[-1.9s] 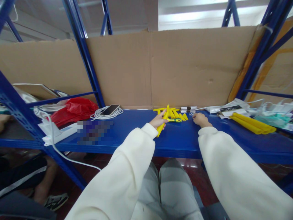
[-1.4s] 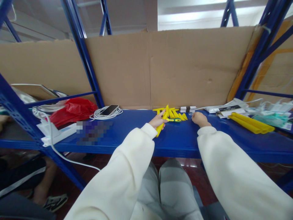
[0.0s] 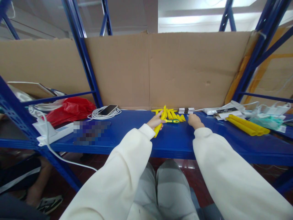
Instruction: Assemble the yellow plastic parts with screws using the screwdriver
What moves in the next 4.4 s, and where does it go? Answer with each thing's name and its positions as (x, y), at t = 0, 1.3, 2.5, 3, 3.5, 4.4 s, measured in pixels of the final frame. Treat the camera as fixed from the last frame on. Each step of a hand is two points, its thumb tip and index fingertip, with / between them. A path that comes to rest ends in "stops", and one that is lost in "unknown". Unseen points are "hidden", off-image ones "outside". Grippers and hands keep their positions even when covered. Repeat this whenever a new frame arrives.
left hand: (165, 122)/(162, 110) (168, 124)/(167, 111) (169, 123)/(167, 111) (169, 123)/(168, 111) (169, 123)/(168, 110) (165, 118)/(160, 108)
right hand: (190, 119)/(189, 118) (169, 113)/(172, 112) (169, 111)/(173, 112) (169, 110)/(173, 110) (170, 110)/(171, 109) (177, 124)/(177, 120)

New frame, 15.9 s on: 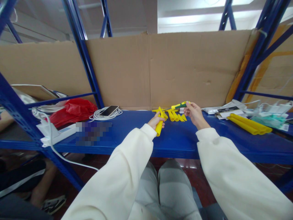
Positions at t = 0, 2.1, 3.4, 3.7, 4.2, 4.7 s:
green and yellow screwdriver: (177, 106) (174, 121) stops
black and white cardboard sleeve: hidden (187, 109) (186, 110) (186, 110) (187, 111) (189, 95)
right hand: (185, 100)/(187, 105) (180, 118)/(182, 119) (187, 110)/(188, 108) (190, 110)/(190, 110) (190, 112)/(194, 109) (193, 96)/(198, 96)

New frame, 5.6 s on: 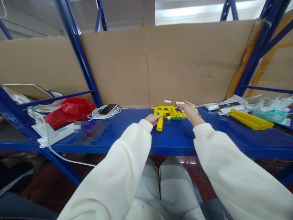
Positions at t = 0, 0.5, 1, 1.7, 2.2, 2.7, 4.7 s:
yellow T-shaped plastic scraper: (160, 121) (146, 111) (147, 111) (150, 109) (149, 112) (159, 116) (150, 115)
black and white cardboard sleeve: (174, 103) (169, 102) (163, 110) (163, 112) (170, 106) (166, 110) (163, 107)
left hand: (163, 116)/(161, 118) (144, 107)/(145, 107) (148, 107)/(148, 107) (154, 109)/(154, 108) (148, 109)/(148, 108) (165, 110)/(163, 109) (145, 107)/(148, 106)
right hand: (177, 105)/(181, 101) (175, 107)/(177, 104) (169, 114)/(171, 111) (168, 114)/(170, 113) (176, 107)/(178, 103) (169, 113)/(169, 108) (170, 110)/(171, 112)

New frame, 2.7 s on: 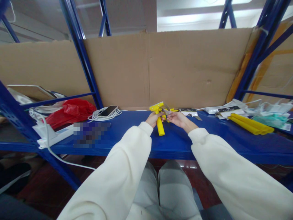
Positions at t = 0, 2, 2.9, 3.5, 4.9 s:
yellow T-shaped plastic scraper: (159, 119) (150, 118) (152, 114) (170, 122) (171, 127)
black and white cardboard sleeve: (167, 112) (164, 109) (159, 114) (162, 108) (159, 118)
left hand: (165, 113)/(164, 112) (146, 109)/(149, 109) (149, 106)/(150, 106) (152, 103)/(159, 106) (153, 116)/(151, 111)
right hand: (169, 116)/(170, 111) (170, 113)/(171, 115) (166, 116)/(169, 117) (167, 111)/(170, 113) (163, 125)/(161, 118)

